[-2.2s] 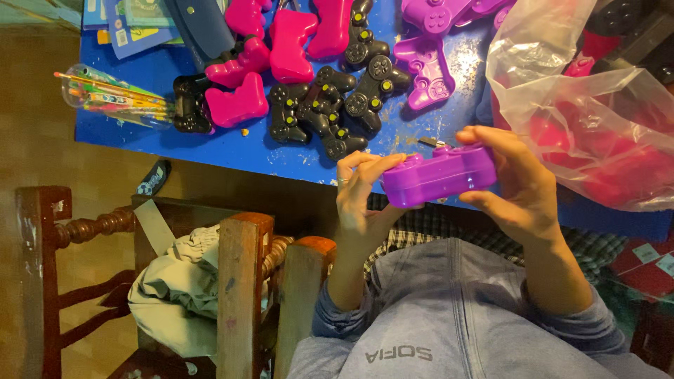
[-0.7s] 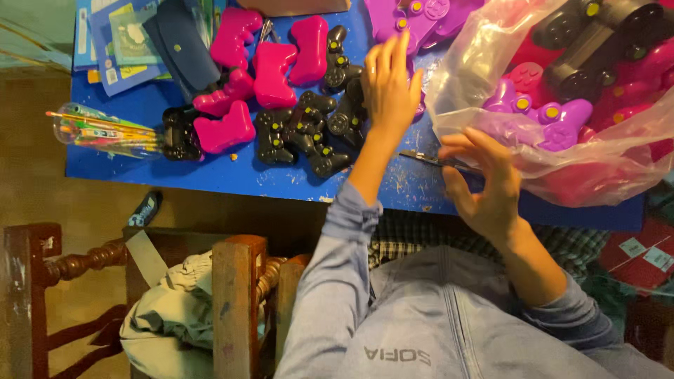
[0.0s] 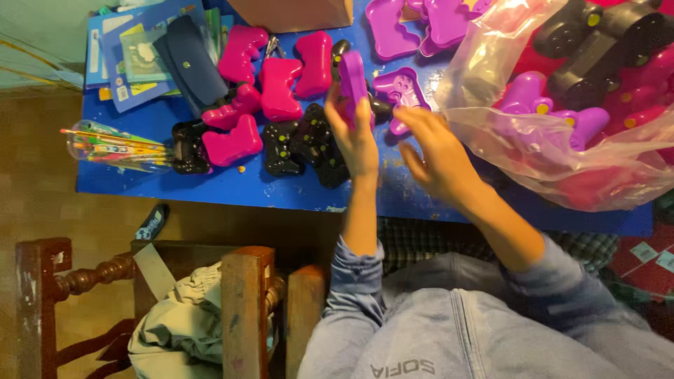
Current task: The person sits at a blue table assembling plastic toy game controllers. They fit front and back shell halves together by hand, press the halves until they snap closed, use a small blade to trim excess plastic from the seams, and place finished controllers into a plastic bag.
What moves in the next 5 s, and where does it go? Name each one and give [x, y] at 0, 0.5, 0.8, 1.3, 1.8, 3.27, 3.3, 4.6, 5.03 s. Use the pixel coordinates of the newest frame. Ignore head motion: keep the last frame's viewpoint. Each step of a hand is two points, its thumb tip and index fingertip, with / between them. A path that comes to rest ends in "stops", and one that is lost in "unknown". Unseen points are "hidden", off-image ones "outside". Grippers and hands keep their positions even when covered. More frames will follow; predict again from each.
purple controller front shell: [353, 82] [364, 147] [363, 153] [371, 166] [371, 152] [382, 180] [383, 179] [401, 176] [410, 178]
purple controller back shell: [391, 29] [385, 32] [373, 75] [460, 216] [398, 177] [429, 167] [428, 166] [419, 173] [428, 174]
left hand: [361, 88]/[334, 67] [364, 149]/[357, 126] [341, 153]/[358, 131] [333, 169]/[373, 149] [337, 172]/[364, 152] [409, 196]/[355, 169] [411, 195]/[356, 168] [400, 196]/[383, 153] [411, 202]/[390, 157]
right hand: [399, 140]/[394, 104] [352, 76]/[359, 54] [400, 115]/[389, 92] [471, 176]/[457, 153] [436, 156]/[427, 134] [427, 194]/[446, 123] [425, 196]/[445, 125] [420, 197]/[432, 134] [429, 199]/[442, 140]

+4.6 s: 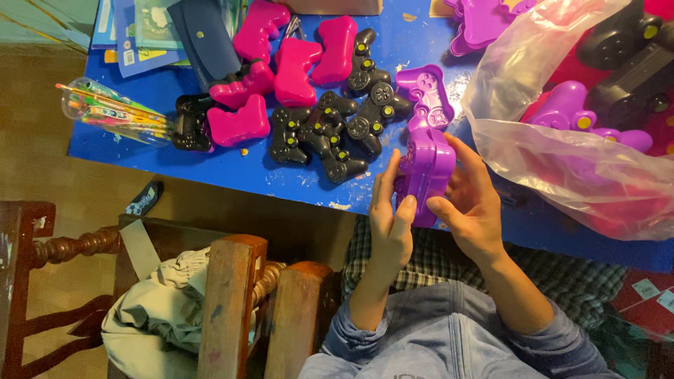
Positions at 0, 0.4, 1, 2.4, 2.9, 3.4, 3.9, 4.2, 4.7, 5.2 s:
purple controller front shell: [416, 177] [424, 182] [435, 185] [393, 186] [412, 212] [404, 204] [385, 200] stops
purple controller back shell: [437, 176] [446, 180] [457, 180] [409, 184] [426, 212] [419, 205] stops
small craft knife: hidden hidden hidden [462, 169] [457, 184] [465, 198] [446, 201] [442, 205] [439, 207] [429, 216]
left hand: [409, 199]/[396, 153] [420, 207]/[403, 158] [430, 221]/[416, 169] [398, 205]/[387, 166] [423, 220]/[410, 187] [417, 213]/[403, 181] [412, 218]/[415, 187] [416, 218]/[417, 189] [413, 221]/[414, 191] [412, 219]/[408, 186]
right hand: [430, 203]/[450, 138] [439, 206]/[460, 146] [447, 217]/[470, 159] [464, 185]/[463, 169] [449, 197]/[424, 181] [462, 178]/[434, 172] [450, 202]/[433, 166] [440, 212]/[432, 168] [440, 214]/[433, 174] [433, 220]/[428, 170]

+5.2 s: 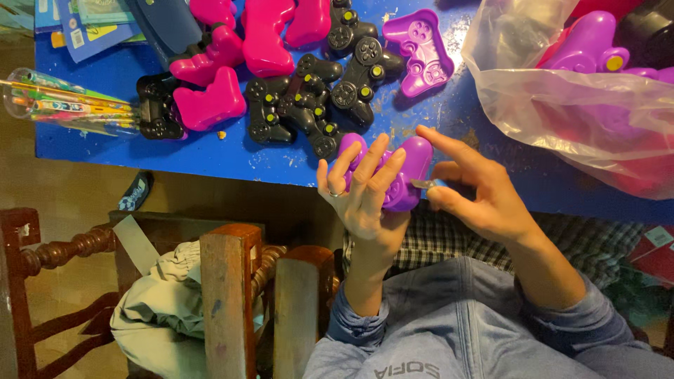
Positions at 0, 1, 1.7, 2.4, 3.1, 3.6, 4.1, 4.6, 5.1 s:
purple controller front shell: [383, 172] [393, 179] [381, 168] [396, 167] [626, 97] outside outside outside outside
purple controller back shell: [418, 177] [403, 179] [359, 192] [373, 191] [619, 85] outside outside hidden hidden
small craft knife: [430, 185] [439, 132] [466, 144] stops
clear plastic bag of controllers: [581, 93] [581, 93] [581, 93] [581, 93] [581, 93] [581, 93] [581, 93] [581, 93] [619, 10]
left hand: [411, 190]/[404, 156] [365, 165]/[377, 134] [372, 158]/[417, 152] [416, 165]/[442, 154] unknown
right hand: [434, 189]/[426, 134] [440, 142]/[437, 115] [448, 146]/[444, 138] [424, 195]/[419, 141] [585, 146]/[593, 102] outside outside outside [524, 66]/[538, 42]

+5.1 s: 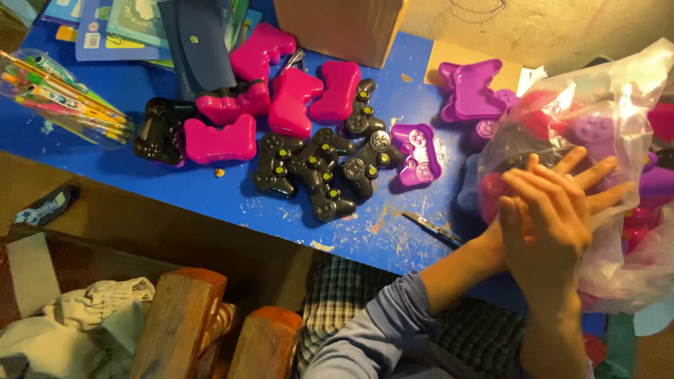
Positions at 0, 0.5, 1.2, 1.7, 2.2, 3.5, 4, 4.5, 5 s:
clear plastic bag of controllers: [584, 174] [633, 195] [633, 195] [633, 195] [632, 203] [622, 219] stops
purple controller back shell: [471, 91] [471, 91] [461, 92] [411, 120] [411, 148] [462, 173] [499, 172] [433, 217] [404, 217]
purple controller front shell: hidden hidden hidden hidden hidden [390, 194] [377, 189] [342, 189] [384, 212]
purple controller front shell: [495, 114] [495, 114] [511, 116] [475, 135] [482, 148] stops
left hand: [595, 232]/[625, 191] [456, 100]/[464, 61] [460, 121]/[467, 100] [402, 155]/[405, 144] [410, 208]/[417, 183] [394, 204]/[385, 190] [365, 197]/[355, 170] [336, 204]/[328, 173] [379, 224]/[372, 192]
right hand: [499, 189]/[510, 175] [433, 121]/[461, 83] [458, 148]/[493, 90] [435, 163]/[462, 113] [492, 187]/[496, 157] [507, 188]/[461, 171] [519, 210]/[489, 179] [412, 258]/[436, 229] [404, 260]/[418, 223]

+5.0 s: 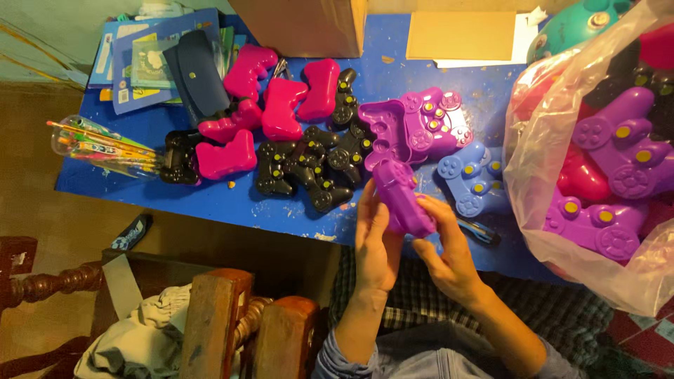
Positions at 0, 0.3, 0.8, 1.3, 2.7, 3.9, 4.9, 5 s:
purple controller back shell: [405, 197] [432, 198] [436, 201] [427, 204] [413, 213] [421, 228] [421, 207] [409, 210]
purple controller front shell: [389, 196] [400, 213] [405, 214] [408, 211] [411, 225] [419, 242] [421, 201] [408, 206]
left hand: [382, 207]/[376, 178] [416, 234]/[375, 182] [425, 246]/[370, 186] [425, 240]/[387, 186] [384, 231]/[389, 195] [389, 259]/[382, 221] [401, 239]/[370, 194] [399, 240]/[350, 197]
right hand: [417, 239]/[425, 201] [474, 226]/[443, 194] [472, 234]/[446, 194] [437, 251]/[447, 195] [441, 255]/[467, 199] [442, 266]/[451, 225] [457, 221]/[454, 188] [452, 222]/[451, 185]

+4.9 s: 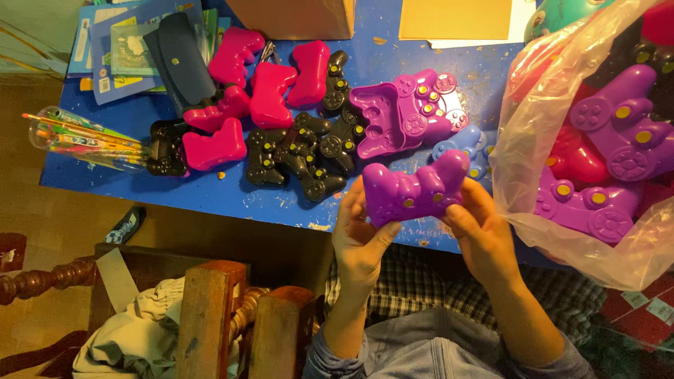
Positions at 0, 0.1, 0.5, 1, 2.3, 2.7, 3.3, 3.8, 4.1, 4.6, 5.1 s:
purple controller back shell: [416, 194] [403, 197] [407, 211] [411, 249] [539, 173] stops
purple controller front shell: [416, 187] [403, 192] [401, 221] [408, 234] hidden hidden hidden hidden hidden hidden hidden
purple controller front shell: hidden hidden hidden hidden [359, 154] [357, 161] [370, 168] [335, 172] [383, 174] [395, 180] [378, 203]
purple controller front shell: [417, 103] [417, 103] [417, 103] [417, 103] [417, 103] [410, 131] [439, 129] [451, 179] [417, 178] [415, 183] [396, 208]
purple controller front shell: [449, 104] [449, 104] [449, 104] [449, 104] [449, 104] [435, 96] [434, 104] stops
left hand: [397, 226]/[364, 181] [394, 228]/[344, 184] [423, 236]/[381, 203] [413, 266]/[366, 203] [372, 186]/[366, 180] [379, 193]/[373, 191] [348, 197]/[359, 192] [346, 206]/[345, 207] [385, 213]/[384, 200] [417, 234]/[400, 210] [361, 192]/[373, 199]
right hand: [453, 207]/[449, 172] [448, 208]/[447, 170] [437, 224]/[442, 175] [420, 265]/[446, 221] [403, 171]/[404, 137] [453, 116]/[452, 85] [436, 145]/[450, 98] [439, 193]/[447, 143] [430, 178]/[404, 164] [429, 187]/[412, 162] [415, 197]/[391, 178]

